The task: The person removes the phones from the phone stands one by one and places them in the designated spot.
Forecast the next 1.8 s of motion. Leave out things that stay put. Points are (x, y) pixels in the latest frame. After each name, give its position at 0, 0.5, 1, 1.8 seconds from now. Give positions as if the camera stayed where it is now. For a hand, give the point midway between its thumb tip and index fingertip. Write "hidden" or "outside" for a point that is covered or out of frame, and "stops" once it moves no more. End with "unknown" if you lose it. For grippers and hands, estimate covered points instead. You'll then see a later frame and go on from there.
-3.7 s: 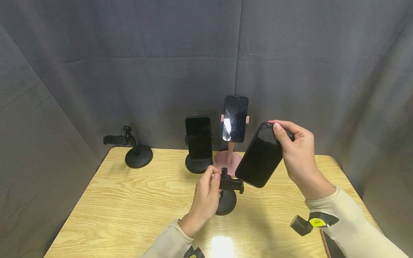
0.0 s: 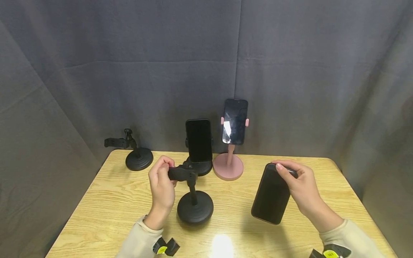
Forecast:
black phone with pinkish edge: (272, 193) (276, 198) (280, 206) (288, 218)
black clamp phone stand with round base: (193, 193) (187, 189) (181, 184) (175, 177)
left hand: (173, 165) (166, 162) (160, 157) (154, 151)
right hand: (271, 163) (273, 167) (276, 174) (283, 183)

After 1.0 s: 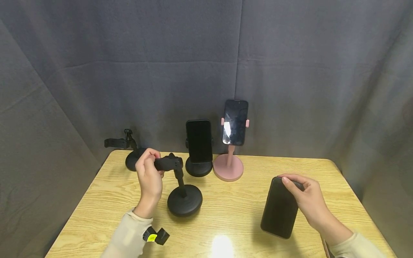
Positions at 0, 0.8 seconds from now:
black phone with pinkish edge: (281, 207) (288, 219)
black clamp phone stand with round base: (181, 185) (175, 178)
left hand: (160, 158) (154, 151)
right hand: (276, 175) (283, 184)

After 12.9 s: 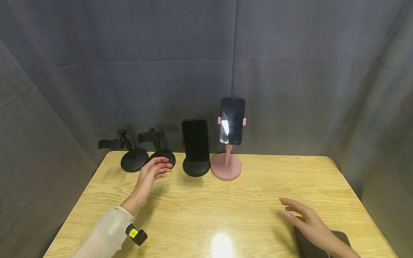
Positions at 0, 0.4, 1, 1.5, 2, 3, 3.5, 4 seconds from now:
left hand: (169, 159) (173, 161) (178, 162) (181, 161) (182, 157) (182, 152) (183, 148) (182, 144)
right hand: (279, 200) (270, 198) (257, 196) (248, 194) (237, 189) (222, 174) (218, 165) (217, 154)

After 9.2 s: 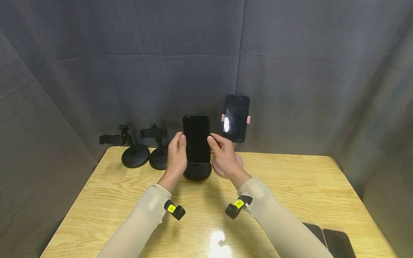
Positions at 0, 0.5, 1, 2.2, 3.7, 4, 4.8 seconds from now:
black smartphone: (196, 139) (197, 139) (199, 139) (210, 150) (218, 184) (219, 186) (221, 184)
black phone stand with round base: (197, 171) (198, 172) (198, 175) (207, 185) (216, 214) (216, 216) (216, 211)
left hand: (189, 135) (189, 137) (190, 138) (202, 143) (211, 174) stops
right hand: (208, 136) (209, 136) (210, 138) (220, 146) (229, 177) stops

